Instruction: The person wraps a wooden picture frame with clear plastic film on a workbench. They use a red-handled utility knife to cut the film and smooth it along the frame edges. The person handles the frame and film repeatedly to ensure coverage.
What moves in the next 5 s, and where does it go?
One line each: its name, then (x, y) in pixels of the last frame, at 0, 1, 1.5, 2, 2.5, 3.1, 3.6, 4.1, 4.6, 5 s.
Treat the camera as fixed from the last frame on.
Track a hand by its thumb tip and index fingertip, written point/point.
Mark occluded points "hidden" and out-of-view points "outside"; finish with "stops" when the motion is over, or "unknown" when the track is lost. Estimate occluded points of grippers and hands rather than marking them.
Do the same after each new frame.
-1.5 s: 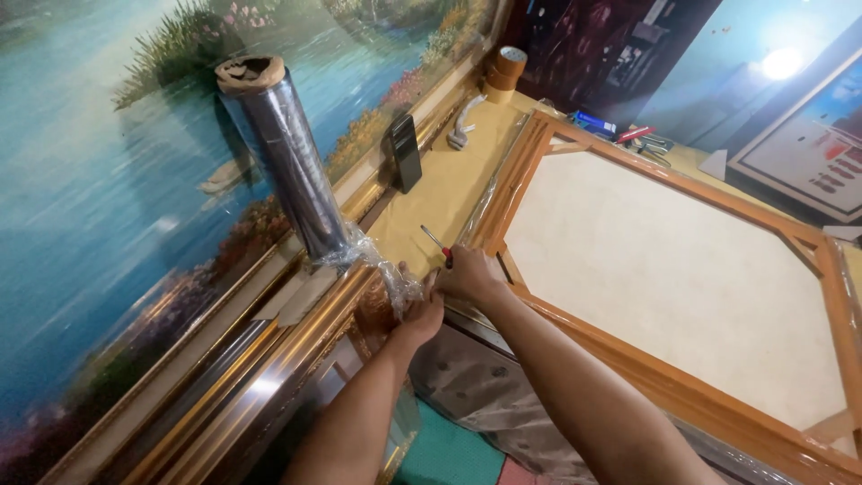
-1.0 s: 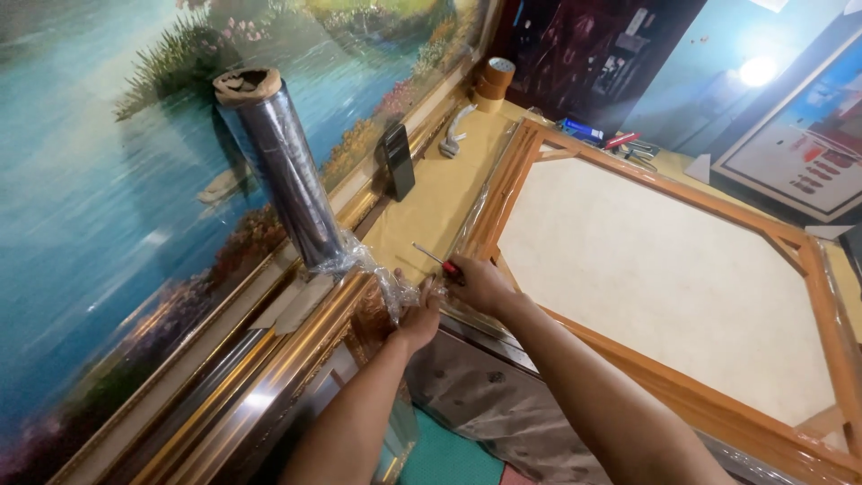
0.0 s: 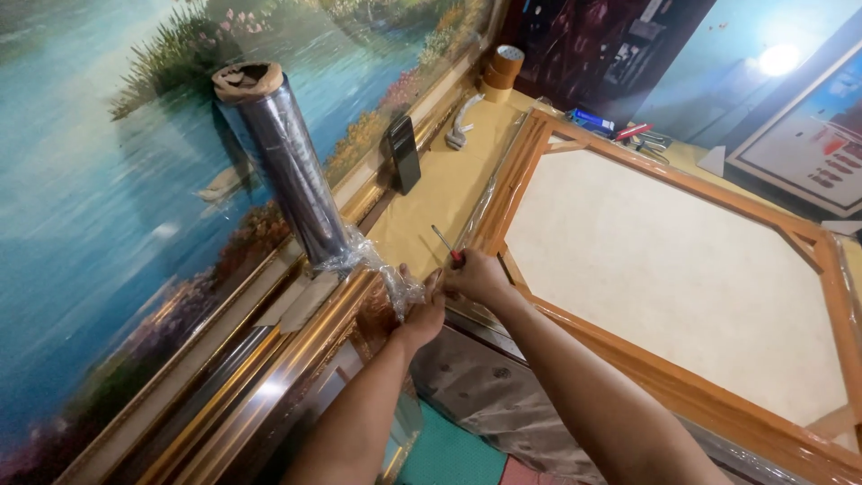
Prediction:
red-handled screwdriver: (451, 251) (433, 276) (448, 255) (453, 252) (443, 257) (459, 264) (465, 267) (458, 265) (463, 258) (468, 257)
left hand: (440, 294)/(437, 273) (436, 295)/(432, 286) (442, 293)/(437, 276) (439, 295)/(436, 275) (440, 296)/(436, 278) (443, 289)/(436, 269) (440, 291)/(440, 269) (442, 285)/(440, 266) (444, 278)/(445, 270) (455, 291)/(447, 288)

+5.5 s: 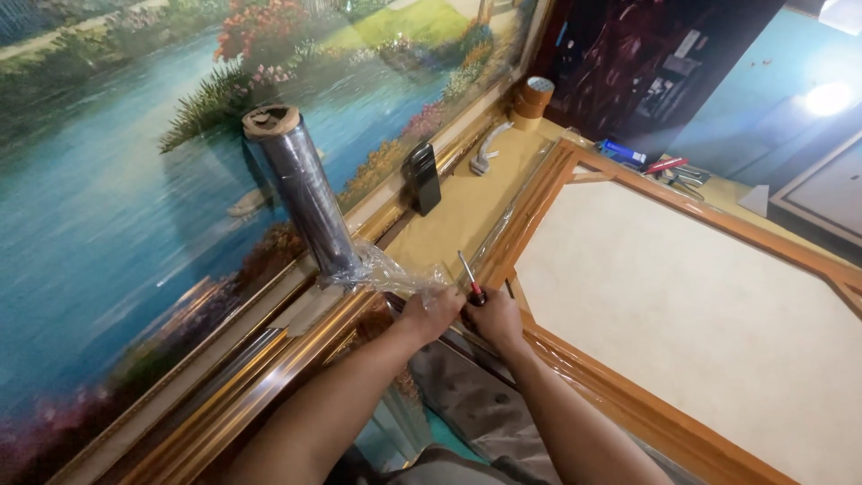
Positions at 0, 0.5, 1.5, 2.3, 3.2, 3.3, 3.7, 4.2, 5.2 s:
red-handled screwdriver: (473, 283) (468, 281) (469, 282) (468, 287) (464, 288) (465, 288) (467, 289) (467, 288) (510, 276)
left hand: (452, 305)/(454, 307) (451, 299)/(459, 303) (449, 306)/(452, 302) (452, 313)/(447, 306) (449, 315)/(450, 317) (451, 312)/(449, 308) (444, 309)/(450, 303) (446, 307)/(450, 308) (485, 291)/(472, 294)
right hand: (463, 306)/(471, 299) (460, 306)/(466, 296) (460, 308)/(467, 301) (457, 308)/(462, 302) (459, 308)/(468, 306) (460, 312)/(468, 308) (462, 312)/(468, 307) (462, 311)/(468, 308) (484, 287)/(487, 292)

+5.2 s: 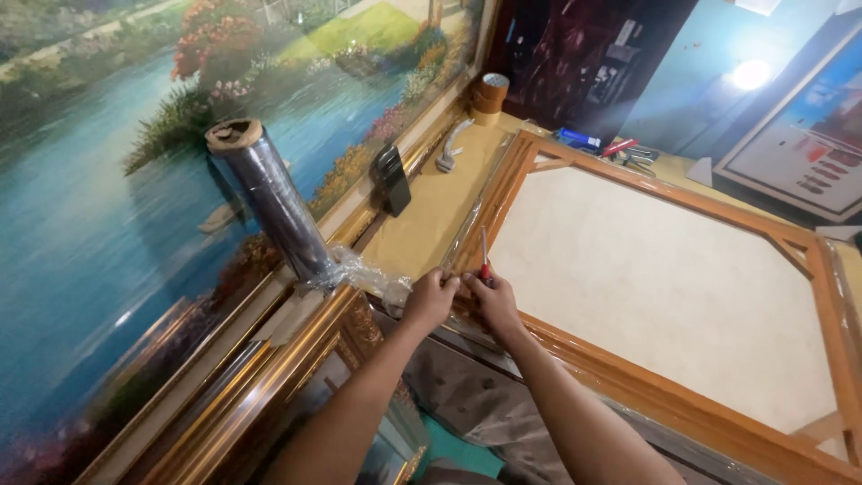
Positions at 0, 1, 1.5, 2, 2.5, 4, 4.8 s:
red-handled screwdriver: (485, 264) outside outside outside (789, 421) (423, 260) (444, 298)
left hand: (463, 281)/(451, 285) outside outside outside (655, 436)/(661, 460) (434, 303)/(421, 298) (436, 305)/(416, 306)
right hand: (462, 277)/(465, 282) outside outside outside (773, 431)/(757, 431) (432, 285)/(431, 275) (450, 320)/(448, 308)

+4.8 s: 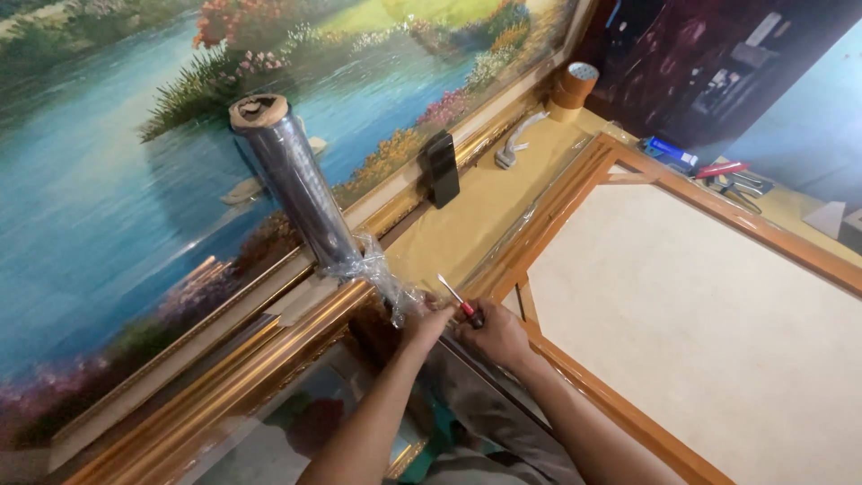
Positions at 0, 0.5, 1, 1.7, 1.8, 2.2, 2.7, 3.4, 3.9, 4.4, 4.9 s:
red-handled screwdriver: (462, 303) (468, 305) (469, 302) (447, 259) (456, 264) (495, 240) (506, 273) (508, 269) (503, 272) (502, 274) (513, 280)
left hand: (458, 306)/(439, 302) (438, 308)/(436, 307) (431, 304)/(431, 317) (422, 310)/(421, 314) (422, 313)/(418, 310) (473, 300)/(458, 280) (482, 284)/(489, 272) (479, 284)/(491, 272) (481, 285)/(489, 271) (482, 284)/(491, 273) (483, 273)/(479, 272)
right hand: (463, 328)/(464, 315) (465, 330)/(470, 317) (463, 325)/(470, 315) (459, 278)/(453, 263) (467, 274)/(469, 269) (503, 252)/(502, 241) (522, 284)/(513, 271) (518, 281)/(509, 270) (509, 287)/(502, 274) (501, 293)/(498, 275) (518, 294)/(510, 283)

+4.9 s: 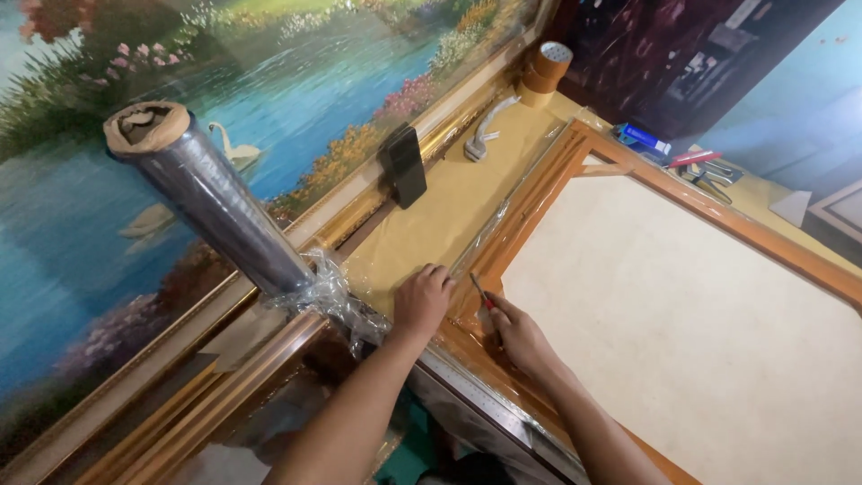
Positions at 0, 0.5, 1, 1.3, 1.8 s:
red-handled screwdriver: (485, 298) (479, 301) (487, 276) (517, 247) (474, 242)
left hand: (453, 285)/(448, 284) (434, 269)/(433, 270) (429, 273)/(429, 262) (441, 294)/(456, 279) (440, 284)/(439, 275)
right hand: (490, 314)/(481, 299) (485, 313)/(477, 296) (489, 286)/(487, 282) (492, 261)/(502, 249) (462, 260)/(471, 253)

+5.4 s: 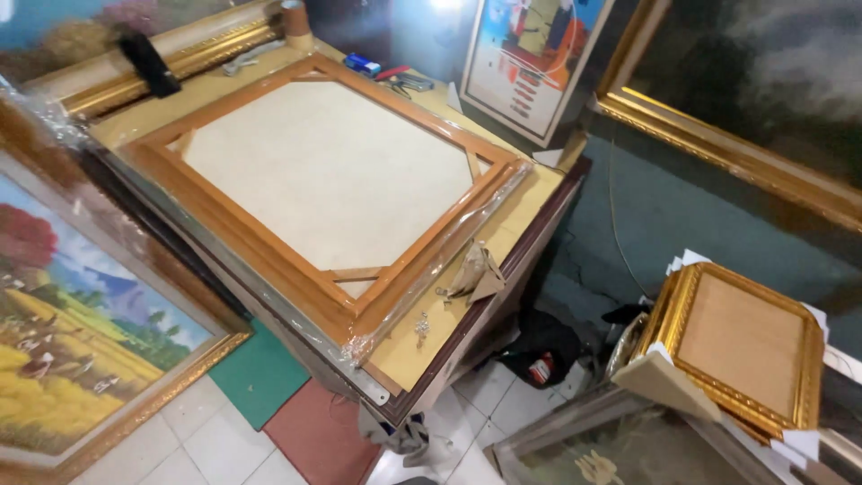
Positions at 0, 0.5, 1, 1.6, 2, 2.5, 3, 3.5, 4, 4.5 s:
red-handled screwdriver: hidden (555, 338) (538, 198) (550, 158) (544, 161) (554, 163) (547, 168) (546, 172) (546, 171) (537, 175)

